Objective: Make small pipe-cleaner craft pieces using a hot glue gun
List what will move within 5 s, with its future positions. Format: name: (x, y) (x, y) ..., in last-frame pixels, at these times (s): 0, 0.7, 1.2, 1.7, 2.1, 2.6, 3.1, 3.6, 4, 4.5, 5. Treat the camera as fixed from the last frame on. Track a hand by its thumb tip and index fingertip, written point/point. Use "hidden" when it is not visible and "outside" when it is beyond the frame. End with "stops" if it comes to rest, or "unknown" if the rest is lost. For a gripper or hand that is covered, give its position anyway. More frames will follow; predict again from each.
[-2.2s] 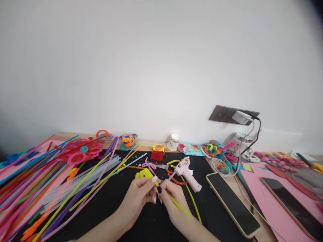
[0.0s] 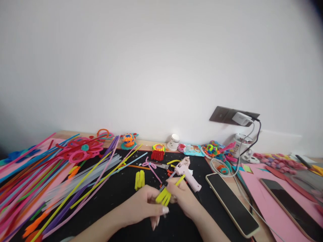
zigzag-folded yellow pipe cleaner: (165, 196) (164, 184) (164, 194) (163, 201) (162, 208) (159, 211) (156, 193) (155, 187) (155, 186) (159, 191) (159, 197)
left hand: (169, 212)/(163, 218) (160, 190)/(163, 196) (164, 190)/(164, 198) (168, 200)/(163, 209) (170, 205)/(167, 212) (170, 202)/(171, 215) (163, 182)/(168, 192) (157, 176)/(164, 181) (155, 174)/(162, 176) (154, 176)/(160, 183) (154, 185)/(153, 196)
right hand: (165, 184)/(176, 194) (169, 175)/(175, 189) (167, 181)/(174, 199) (168, 177)/(174, 191) (165, 179)/(173, 194) (163, 184)/(172, 198) (168, 180)/(174, 194) (164, 187)/(170, 200) (161, 190)/(161, 201) (164, 185)/(171, 200) (165, 189)/(173, 203)

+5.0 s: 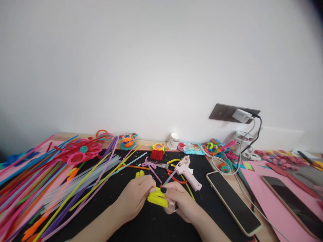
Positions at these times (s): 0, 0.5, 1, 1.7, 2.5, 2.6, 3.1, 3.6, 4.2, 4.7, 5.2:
zigzag-folded yellow pipe cleaner: (158, 198) (161, 177) (159, 174) (154, 178) (159, 175) (159, 175) (158, 177) (159, 177) (159, 177) (160, 176) (159, 184)
yellow pipe-cleaner bundle: (140, 174) (140, 174) (142, 176) (149, 179) (153, 179) (153, 179) (153, 180) (155, 182) (155, 182) (155, 184) (156, 187)
left hand: (153, 186)/(152, 197) (145, 171)/(150, 163) (143, 186)/(147, 173) (154, 188)/(156, 168) (157, 182)/(156, 167) (156, 183)/(156, 167) (155, 185)/(157, 167) (157, 185)/(159, 174) (158, 187)/(160, 174) (158, 191)/(159, 180) (158, 196)/(161, 180)
right hand: (163, 189)/(172, 203) (167, 176)/(169, 191) (163, 176)/(160, 188) (158, 183)/(159, 199) (163, 179)/(166, 194) (163, 179)/(167, 194) (164, 180)/(169, 195) (165, 180)/(169, 194) (164, 180)/(169, 194) (167, 177)/(172, 190) (165, 184)/(174, 197)

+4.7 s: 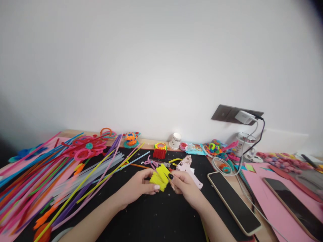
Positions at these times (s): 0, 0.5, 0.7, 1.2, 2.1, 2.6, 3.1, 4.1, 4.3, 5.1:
zigzag-folded yellow pipe cleaner: (163, 174) (162, 181) (162, 182) (160, 183) (161, 189) (160, 183) (160, 179) hidden hidden hidden
yellow pipe-cleaner bundle: (157, 182) (159, 184) (159, 185) (158, 186) (159, 191) (158, 184) (159, 180) (159, 179) (159, 176) (160, 175)
left hand: (161, 188)/(162, 178) (161, 192)/(164, 178) (161, 191)/(164, 176) (162, 192)/(164, 173) (159, 195)/(167, 190) (160, 189)/(164, 183) (160, 186)/(164, 173) (160, 183)/(161, 174) (160, 180)/(160, 176) (159, 177)/(160, 173)
right hand: (170, 175)/(174, 188) (168, 182)/(176, 194) (168, 184)/(175, 196) (166, 188)/(173, 200) (167, 188)/(175, 201) (165, 178)/(167, 180) (164, 179)/(163, 180) (164, 179)/(162, 175) (161, 186)/(161, 175) (164, 181)/(162, 173)

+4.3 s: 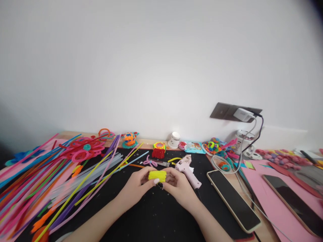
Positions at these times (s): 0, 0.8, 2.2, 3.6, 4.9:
long yellow pipe cleaner: (109, 175) (109, 175) (109, 175) (109, 175) (122, 158)
left hand: (158, 180)/(159, 176) (157, 177)/(159, 173) (157, 179)/(159, 169) (156, 176)/(159, 169) (119, 158)/(124, 154)
right hand: (160, 185)/(160, 175) (162, 180)/(160, 173) (161, 183)/(162, 172) (160, 178)/(161, 175) (166, 176)/(161, 173)

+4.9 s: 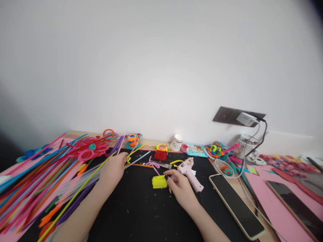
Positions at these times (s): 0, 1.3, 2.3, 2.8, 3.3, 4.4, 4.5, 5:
long yellow pipe cleaner: (126, 158) (152, 181) (150, 185) (156, 187) (160, 190) (181, 173) (177, 175) (162, 189)
left hand: (123, 158)/(128, 155) (151, 163)/(148, 163) (145, 160)/(145, 162) (149, 162)/(151, 159) (146, 160)/(148, 164) (166, 201)/(160, 206) (166, 207)/(159, 213) (162, 239)/(152, 240)
right hand: (168, 178)/(164, 175) (156, 207)/(157, 215) (160, 196)/(159, 184) (155, 202)/(156, 204) (162, 187)/(157, 201) (167, 180)/(174, 199) (165, 184)/(173, 202) (155, 208)/(169, 221)

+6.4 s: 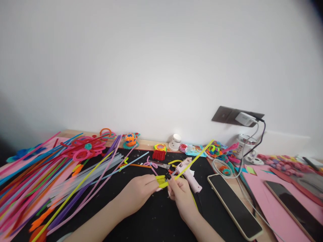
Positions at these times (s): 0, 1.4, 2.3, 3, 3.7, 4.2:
long yellow pipe cleaner: (180, 174) (172, 179) (178, 201) (174, 199) (181, 191) (182, 179)
left hand: (158, 187)/(160, 194) (165, 205)/(163, 217) (156, 170)/(156, 179) (156, 169)/(160, 174) (161, 176)/(162, 189) (158, 180)/(160, 189)
right hand: (169, 175)/(171, 195) (159, 191)/(166, 207) (162, 188)/(167, 202) unknown

